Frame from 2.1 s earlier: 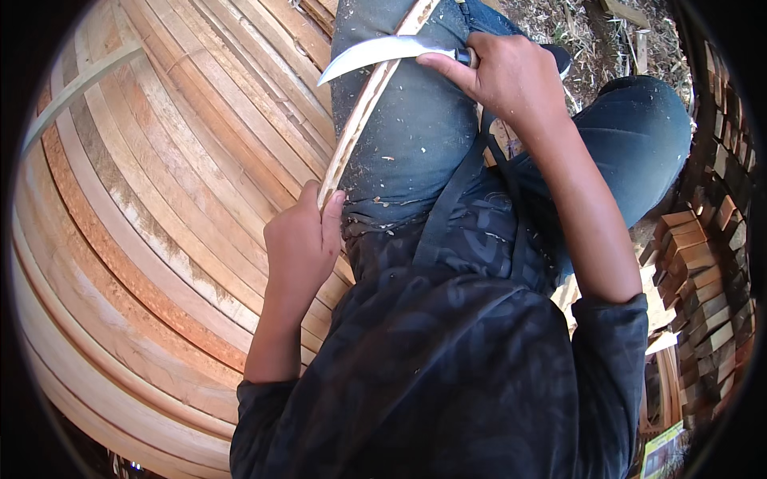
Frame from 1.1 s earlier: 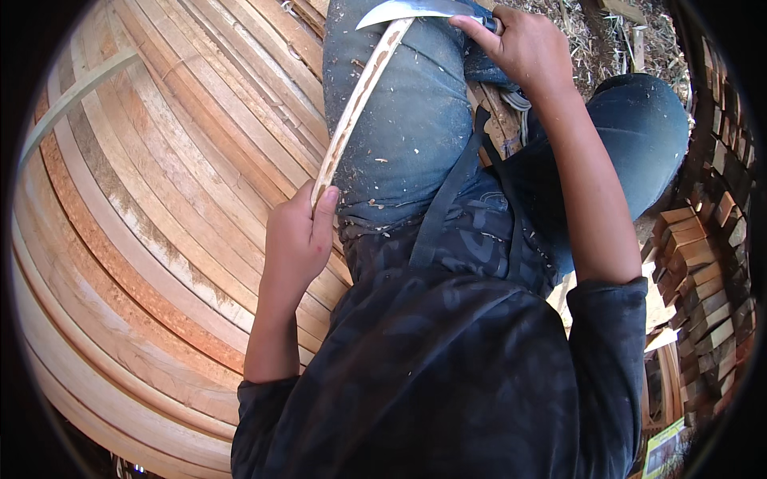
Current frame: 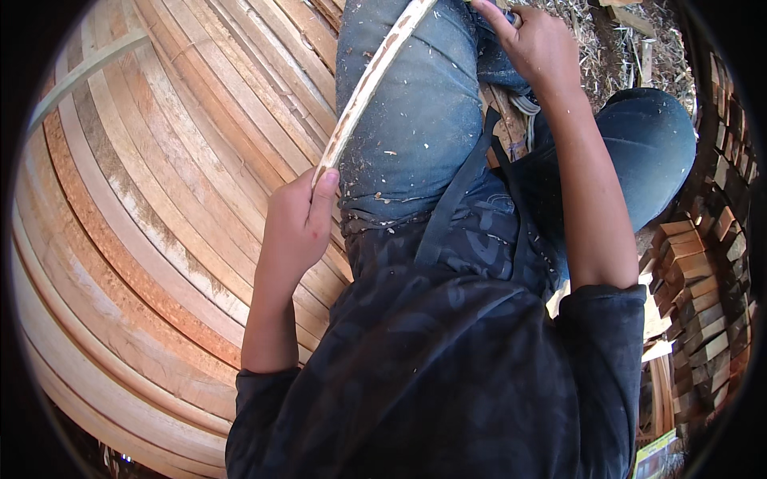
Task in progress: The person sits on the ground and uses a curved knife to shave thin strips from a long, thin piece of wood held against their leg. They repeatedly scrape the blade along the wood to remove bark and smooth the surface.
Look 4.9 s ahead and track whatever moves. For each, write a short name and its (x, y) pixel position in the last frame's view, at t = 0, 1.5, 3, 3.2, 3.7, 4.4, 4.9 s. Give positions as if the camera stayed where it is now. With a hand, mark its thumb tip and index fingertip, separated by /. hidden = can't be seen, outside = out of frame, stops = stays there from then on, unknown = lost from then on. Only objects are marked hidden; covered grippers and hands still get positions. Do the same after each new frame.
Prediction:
long thin wooden stick: (399, 34) (403, 20) (388, 33) (387, 36) (400, 40) (412, 27) (417, 21)
curved knife: (491, 6) hidden (505, 27) (429, 45) (408, 72) (528, 16) (526, 14)
left hand: (332, 170)/(329, 195) (313, 186)/(312, 215) (296, 169)/(303, 211) (295, 169)/(305, 206) (321, 164)/(318, 203) stops
right hand: (477, 12)/(515, 20) outside (502, 61)/(502, 71) (454, 88)/(467, 77) (419, 78)/(477, 83) outside/(535, 36) outside/(533, 32)

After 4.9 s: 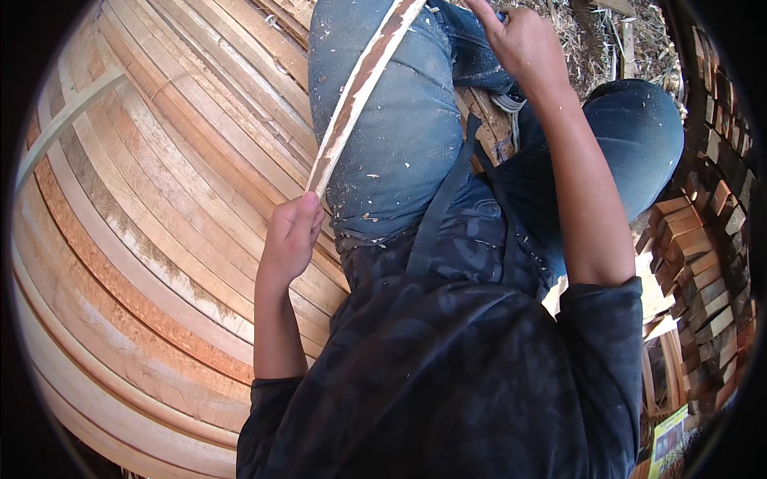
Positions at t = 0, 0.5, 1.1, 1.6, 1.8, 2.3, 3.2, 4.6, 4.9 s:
long thin wooden stick: (388, 36) (391, 32) (409, 25) outside outside outside outside outside outside
curved knife: (500, 16) (421, 13) outside outside outside outside outside (422, 43) outside
left hand: (309, 190)/(310, 229) (308, 186)/(313, 225) (318, 193)/(322, 230) (317, 197)/(319, 233) (316, 189)/(316, 226) (316, 185)/(315, 220) (322, 180)/(326, 201) (316, 172)/(307, 176) (318, 179)/(298, 178)
right hand: (466, 3)/(509, 32) (422, 21)/(470, 26) outside/(547, 13) outside outside outside outside (453, 98)/(456, 91) (468, 49)/(478, 46)

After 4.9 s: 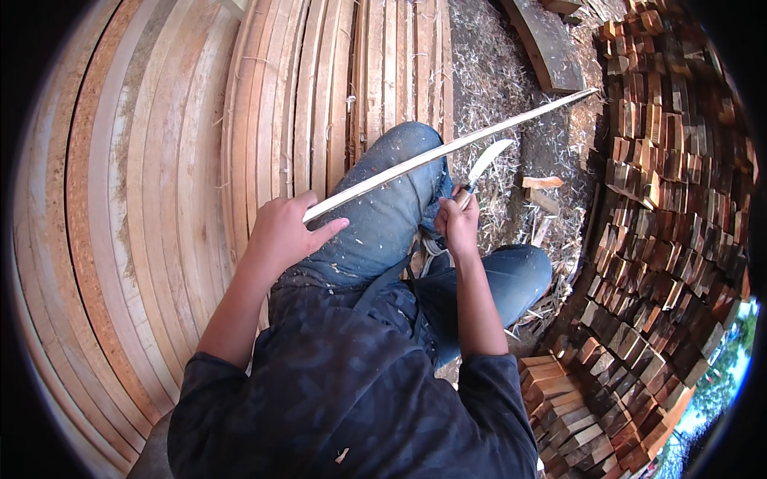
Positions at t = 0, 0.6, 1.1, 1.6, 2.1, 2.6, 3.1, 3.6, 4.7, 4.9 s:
long thin wooden stick: (439, 152) (430, 153) (417, 157) (423, 151) (424, 148) (423, 147) (422, 147) (424, 146) (416, 147) (416, 148)
curved knife: (476, 172) (419, 186) (470, 166) (430, 186) (456, 166) (422, 179) (443, 164) (432, 168) (427, 170) (436, 166)
left hand: (336, 217)/(318, 209) (290, 222)/(280, 181) (298, 270)/(272, 194) (296, 251)/(280, 174) (289, 235)/(279, 169) unknown
right hand: (443, 198)/(449, 199) (409, 229)/(416, 228) (445, 204)/(451, 201) (429, 232)/(432, 227) (440, 205)/(442, 200) (432, 214)/(433, 197) (449, 196)/(453, 192) (447, 198)/(451, 190) (437, 199)/(442, 199) (440, 195)/(443, 191)

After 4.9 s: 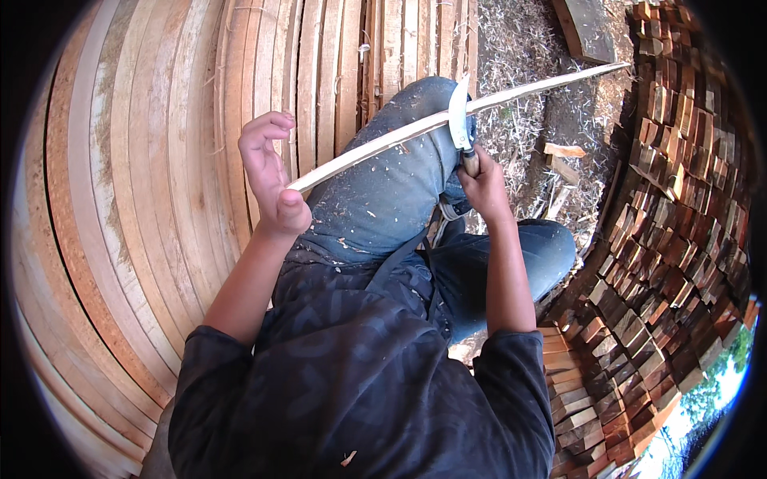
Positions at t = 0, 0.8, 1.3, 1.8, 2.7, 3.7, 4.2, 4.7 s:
long thin wooden stick: (451, 115) (451, 115) (453, 115) (455, 114) (455, 114) (450, 114) (448, 113) (432, 118)
curved knife: (460, 129) (451, 129) (452, 129) (450, 130) (444, 130) (442, 131) (441, 128) (418, 137)
left hand: (289, 197)/(279, 125) (283, 198)/(278, 123) (285, 197)/(278, 123) (285, 191)/(280, 119) (282, 187)/(275, 119) stops

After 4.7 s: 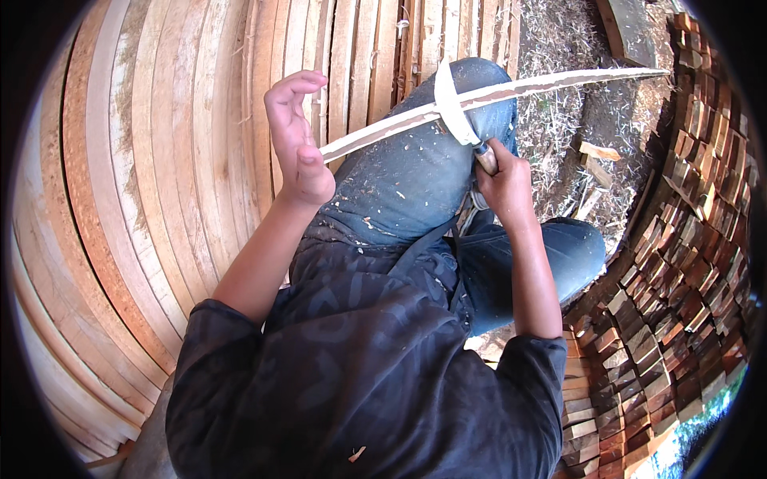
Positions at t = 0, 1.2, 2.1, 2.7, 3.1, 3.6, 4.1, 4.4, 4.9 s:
long thin wooden stick: (477, 98) (488, 99) (483, 124) (461, 128) (450, 127) (445, 128) (444, 127) (441, 130) (469, 145)
curved knife: (457, 120) (514, 114) (452, 135) (526, 143) (518, 146) (517, 153) (523, 163) (458, 155) (455, 163)
left hand: (302, 161)/(311, 78) (355, 149)/(334, 105) (379, 172)/(355, 175) (378, 172)/(354, 177) (375, 171)/(354, 174) (376, 169)/(358, 172) (378, 165)/(357, 182) (377, 162)/(349, 186) (388, 190)/(376, 200)
right hand: (494, 151)/(499, 149) (510, 152)/(513, 160) (456, 167)/(474, 184) (517, 155)/(524, 180) (504, 147)/(513, 176) (502, 149)/(501, 178) (506, 170)/(494, 173) (460, 188)/(467, 174) (463, 191)/(470, 191)

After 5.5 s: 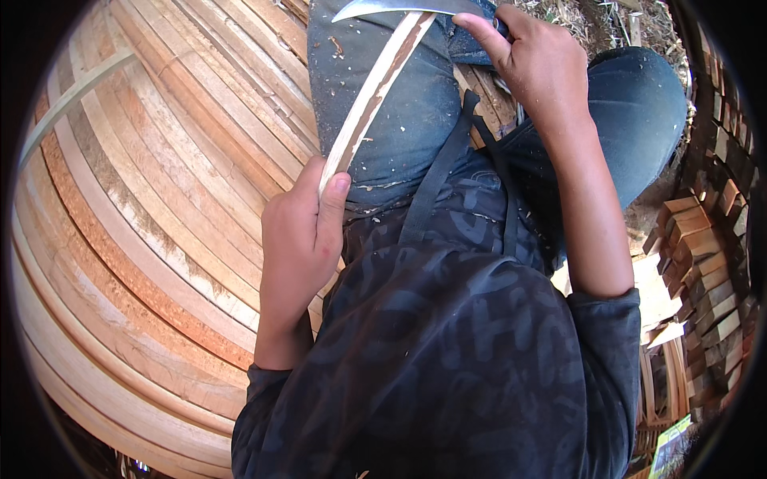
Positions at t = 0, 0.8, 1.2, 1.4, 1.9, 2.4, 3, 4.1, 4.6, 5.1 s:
long thin wooden stick: (404, 42) (401, 39) (419, 47) (415, 30) (426, 25) (396, 15) (424, 25) (435, 24) outside outside
curved knife: (431, 5) (471, 1) (408, 14) outside outside (474, 0) (438, 7) (440, 6) outside outside
left hand: (340, 171)/(339, 184) (334, 171)/(336, 184) (346, 177)/(343, 187) (341, 178)/(338, 189) (344, 176)/(340, 189) (302, 194)/(304, 212) (342, 200)/(337, 206) (346, 213)/(347, 220) (353, 221)/(349, 223) (354, 229)/(350, 228)
right hand: (460, 27)/(516, 47) (483, 12)/(526, 27) (445, 30)/(494, 35) (492, 6)/(540, 27) (512, 7)/(554, 33) outside/(623, 20) (464, 27)/(510, 33) outside/(559, 19) outside outside

